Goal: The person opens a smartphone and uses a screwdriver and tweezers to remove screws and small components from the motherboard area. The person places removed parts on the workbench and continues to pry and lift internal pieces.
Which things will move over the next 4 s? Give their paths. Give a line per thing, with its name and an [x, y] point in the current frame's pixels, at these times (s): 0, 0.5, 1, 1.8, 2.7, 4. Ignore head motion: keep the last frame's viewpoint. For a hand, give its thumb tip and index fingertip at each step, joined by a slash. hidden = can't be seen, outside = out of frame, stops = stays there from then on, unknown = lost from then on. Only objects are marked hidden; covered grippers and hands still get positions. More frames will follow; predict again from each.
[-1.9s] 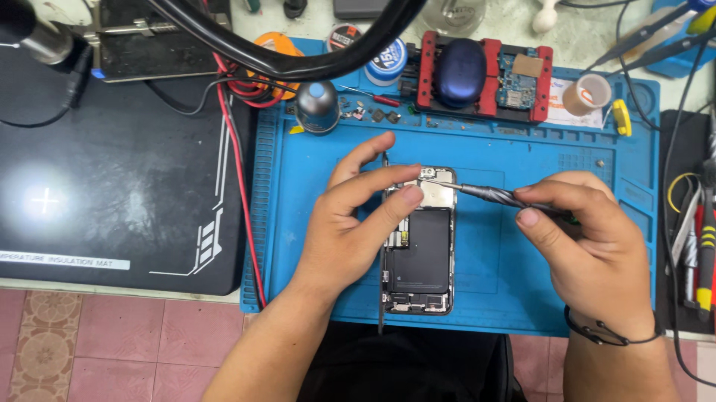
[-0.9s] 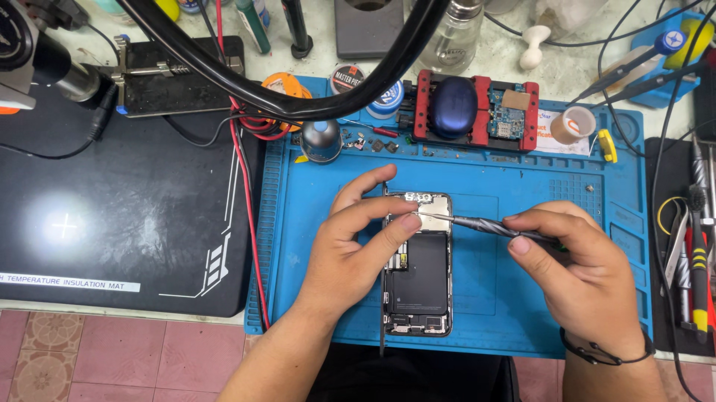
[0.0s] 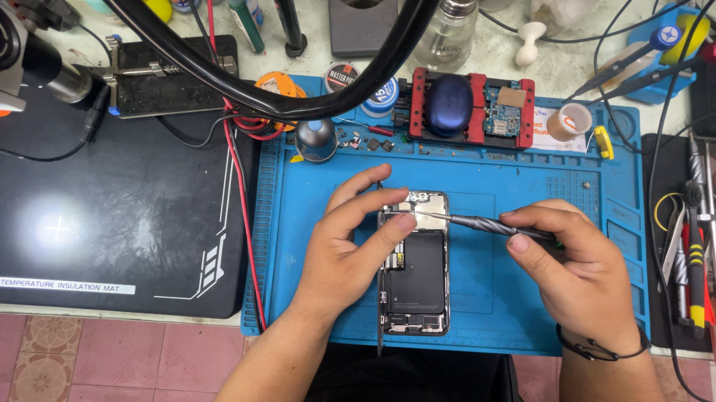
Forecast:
precision screwdriver with green cap: [490, 226] [528, 229] [478, 216] [458, 205] [489, 189] [495, 204]
left hand: [410, 227]/[406, 197] [404, 220]/[389, 172] [403, 215]/[390, 167] [405, 217]/[394, 167] [405, 218]/[403, 198] [404, 222]/[401, 202]
right hand: [513, 245]/[510, 221] [545, 239]/[558, 217] [480, 225]/[494, 211] [459, 212]/[471, 198] [496, 195]/[507, 173] [509, 211]/[520, 192]

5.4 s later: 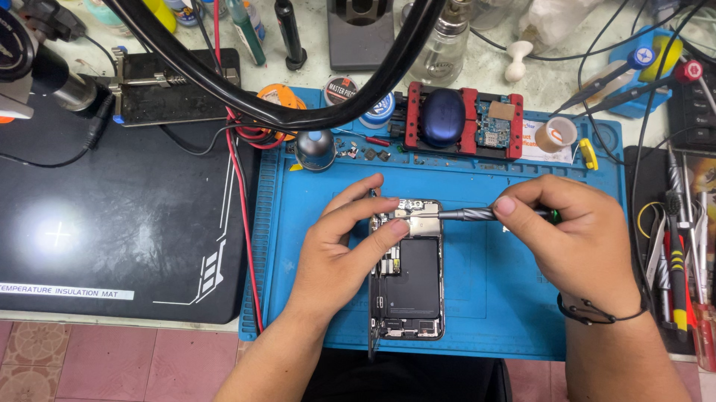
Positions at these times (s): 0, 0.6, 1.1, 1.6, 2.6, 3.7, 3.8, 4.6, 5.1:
precision screwdriver with green cap: [483, 214] [483, 214] [511, 211] [513, 221] [504, 283] stops
precision screwdriver with black cap: [676, 184] [676, 184] [676, 184] [676, 184] [676, 184] [675, 276] [604, 269] [487, 208] [481, 207]
left hand: [401, 232]/[397, 204] [402, 232]/[398, 213] [400, 231]/[397, 214] [400, 230]/[398, 211] [365, 230]/[361, 214] [391, 232]/[389, 211] [391, 232]/[388, 212] [394, 232]/[391, 213] [397, 234]/[394, 214]
right hand: [499, 209]/[503, 208] [501, 208]/[504, 210] [533, 204]/[534, 203] [532, 219]/[541, 217] [665, 297]/[670, 283] [681, 324]/[686, 308] [634, 306]/[634, 287] [499, 216]/[506, 195] [496, 211]/[500, 193]

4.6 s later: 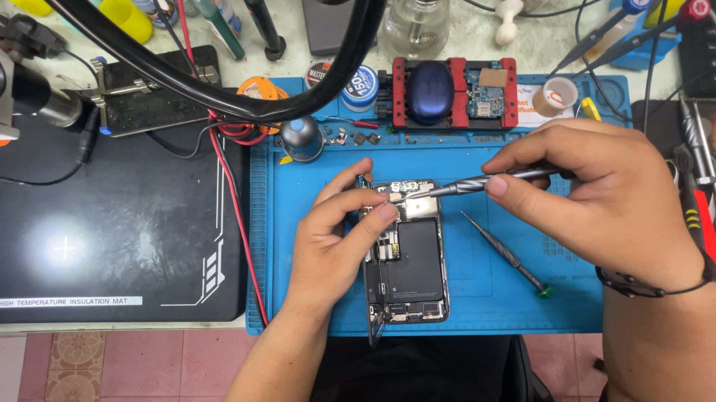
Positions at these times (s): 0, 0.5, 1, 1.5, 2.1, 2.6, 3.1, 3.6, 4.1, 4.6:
precision screwdriver with black cap: [483, 182] [477, 182] [471, 179] [516, 190] [492, 188] [455, 184] [452, 188] [441, 183] [438, 183] [485, 181]
right hand: [495, 189]/[501, 166] [491, 184]/[495, 164] [487, 181]/[486, 164] [564, 206]/[532, 197] [456, 225]/[470, 205] [413, 223]/[444, 202] [409, 218]/[441, 205] [396, 210]/[439, 207] [396, 209]/[436, 206] [486, 210]/[470, 200]

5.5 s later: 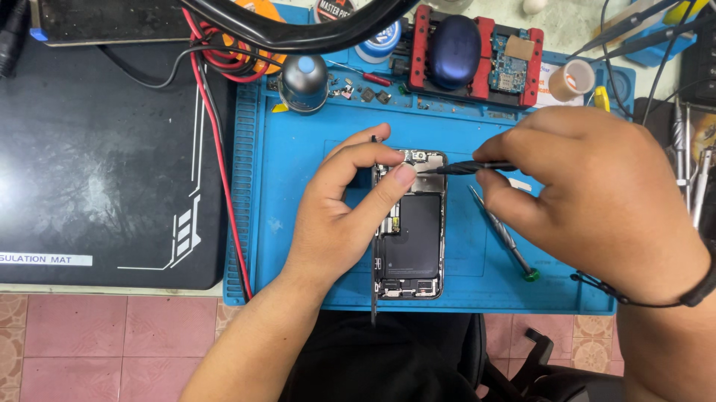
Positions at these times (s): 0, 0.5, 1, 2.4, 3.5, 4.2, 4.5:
precision screwdriver with black cap: [479, 166] [467, 166] [465, 166] [502, 159] [484, 168] [479, 171] [478, 171]
left hand: [408, 181]/[402, 165] [409, 179]/[403, 164] [409, 180]/[403, 165] [411, 182]/[409, 151] [404, 189]/[403, 164] stops
right hand: [486, 179]/[487, 155] [473, 177]/[483, 160] [472, 175]/[480, 158] [524, 166]/[523, 143] [503, 175]/[505, 155] [498, 178]/[499, 160] [497, 178]/[498, 160]

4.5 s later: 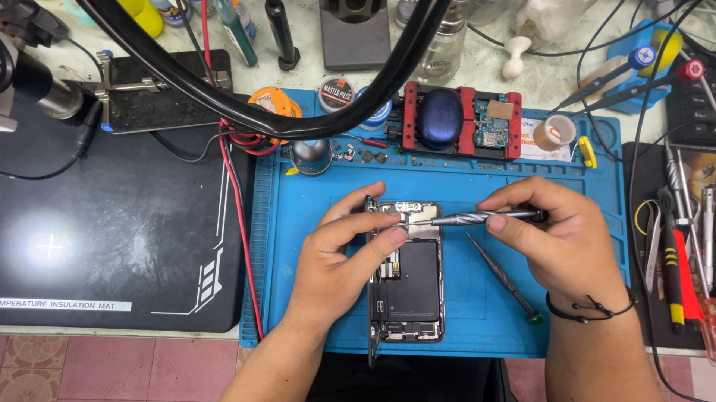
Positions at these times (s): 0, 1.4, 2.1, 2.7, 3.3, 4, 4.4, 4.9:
precision screwdriver with black cap: [473, 218] [473, 220] [473, 220] [491, 226] [452, 216] [443, 215] hidden hidden
left hand: [400, 240]/[398, 219] [400, 241]/[397, 221] [399, 241]/[396, 219] [400, 236]/[386, 195] stops
right hand: [491, 225]/[491, 207] [492, 219]/[487, 212] [492, 218]/[488, 213] [503, 234]/[509, 219] [459, 226]/[472, 210] [449, 222]/[467, 209] [432, 218]/[458, 213] [425, 222]/[466, 206]

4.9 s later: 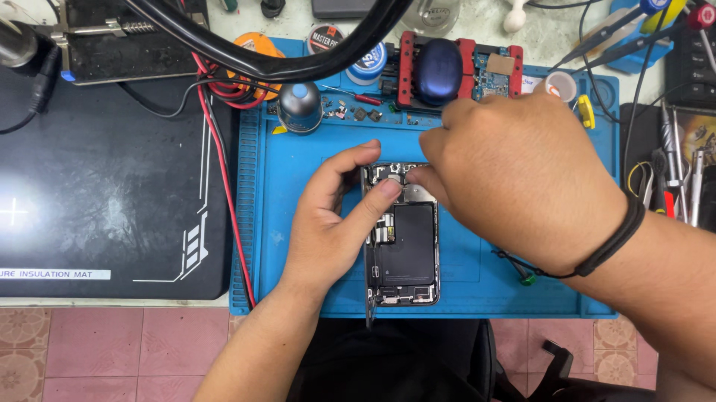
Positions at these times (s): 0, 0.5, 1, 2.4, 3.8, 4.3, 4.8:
precision screwdriver with black cap: hidden hidden [434, 169] [404, 199] [601, 171] [538, 194] [555, 189]
left hand: [393, 193]/[379, 152] [386, 188]/[374, 153] [381, 183]/[371, 150] [380, 186]/[370, 152] [375, 193]/[373, 167] [375, 200]/[372, 172] [372, 215]/[367, 188]
right hand: [422, 182]/[463, 165] [416, 182]/[438, 157] [422, 184]/[433, 156] [398, 206]/[399, 191] [611, 156]/[610, 147] [541, 194]/[551, 182] [554, 197]/[569, 181]

